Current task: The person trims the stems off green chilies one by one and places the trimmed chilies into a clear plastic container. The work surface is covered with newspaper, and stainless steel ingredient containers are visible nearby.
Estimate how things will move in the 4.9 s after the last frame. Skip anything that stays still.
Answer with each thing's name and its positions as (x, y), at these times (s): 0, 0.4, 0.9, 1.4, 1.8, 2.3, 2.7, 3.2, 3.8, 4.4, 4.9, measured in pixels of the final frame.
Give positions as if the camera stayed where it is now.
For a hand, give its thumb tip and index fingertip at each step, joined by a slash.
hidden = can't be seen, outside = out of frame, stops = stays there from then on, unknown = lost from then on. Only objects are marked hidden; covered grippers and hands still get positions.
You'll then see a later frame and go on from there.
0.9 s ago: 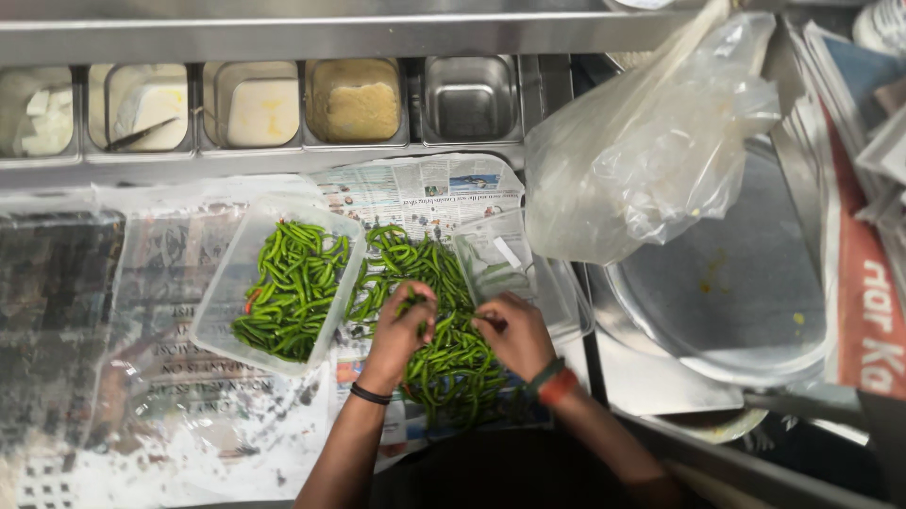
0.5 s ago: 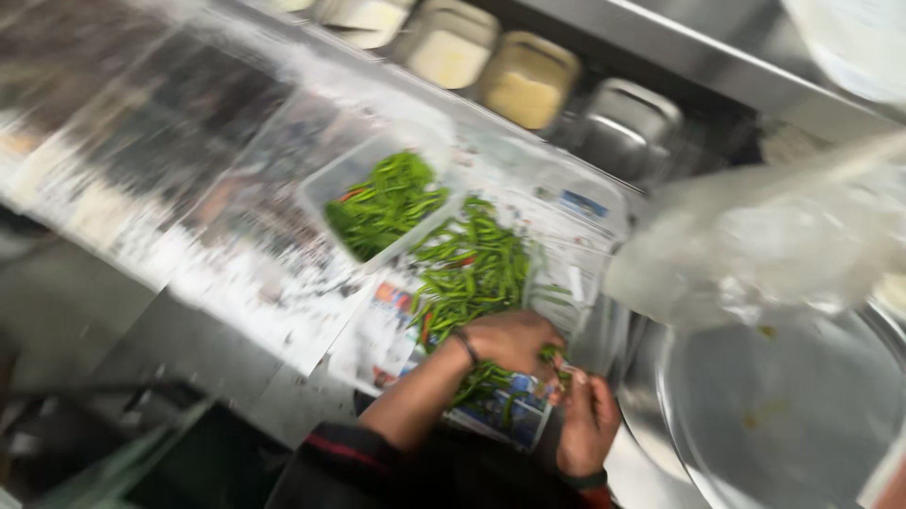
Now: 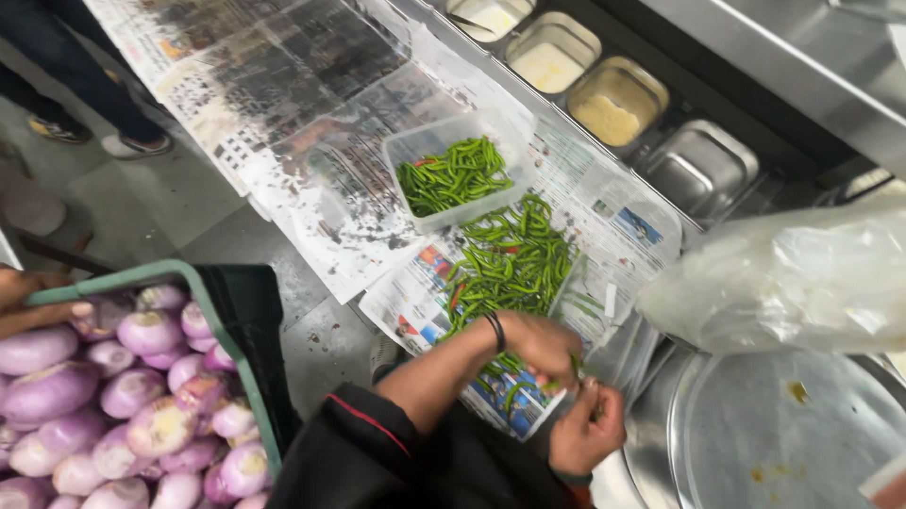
small bunch of green chilies: (569, 368) (549, 259) (544, 262) (551, 261) (565, 270) (547, 332) (541, 327) (529, 345) (495, 180) hidden hidden
left hand: (569, 392)/(546, 390) (563, 279)/(577, 280) (564, 278)/(566, 281) (563, 275)/(576, 264) (586, 275)/(591, 273) (538, 354)/(545, 326) (535, 344)/(544, 325) (520, 366)/(535, 356) (493, 190)/(482, 185) (478, 261)/(480, 254) (478, 264)/(485, 257)
right hand: (590, 384)/(585, 392) (509, 373)/(526, 334) (438, 372)/(439, 357) (460, 357)/(467, 335) (498, 344)/(511, 328) (551, 342)/(586, 328) (548, 338)/(572, 327) (563, 342)/(547, 362) (531, 341)/(525, 343) (505, 337)/(512, 316) (495, 289)/(498, 280)

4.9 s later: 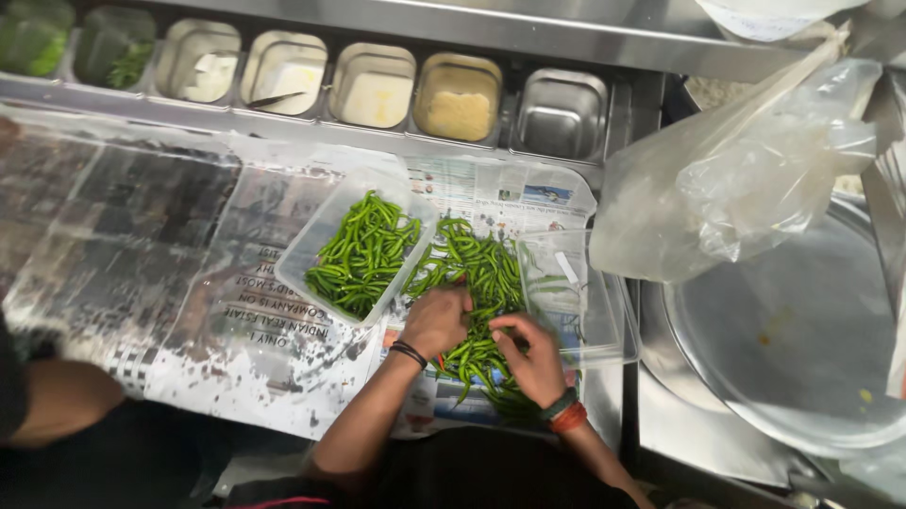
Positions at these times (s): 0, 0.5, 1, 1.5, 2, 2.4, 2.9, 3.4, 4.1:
green chili: hidden (465, 306) (466, 340) (456, 360) (450, 357) hidden hidden hidden hidden
green chili: hidden hidden hidden hidden hidden hidden (464, 336) (467, 356) (467, 352)
left hand: (461, 318)/(462, 309) (464, 307)/(461, 287) (469, 346)/(463, 341) (466, 353)/(474, 352) (457, 347)/(468, 355) (459, 355)/(447, 340) (472, 349)/(465, 337) (442, 338)/(449, 345) (475, 354)/(475, 370)
right hand: (497, 336)/(494, 326) (494, 331)/(480, 339) (496, 324)/(482, 353) (471, 331)/(484, 342) (464, 337)/(480, 351) (498, 324)/(511, 329) (477, 336)/(477, 351) (484, 340)/(473, 345) (475, 343)/(470, 352)

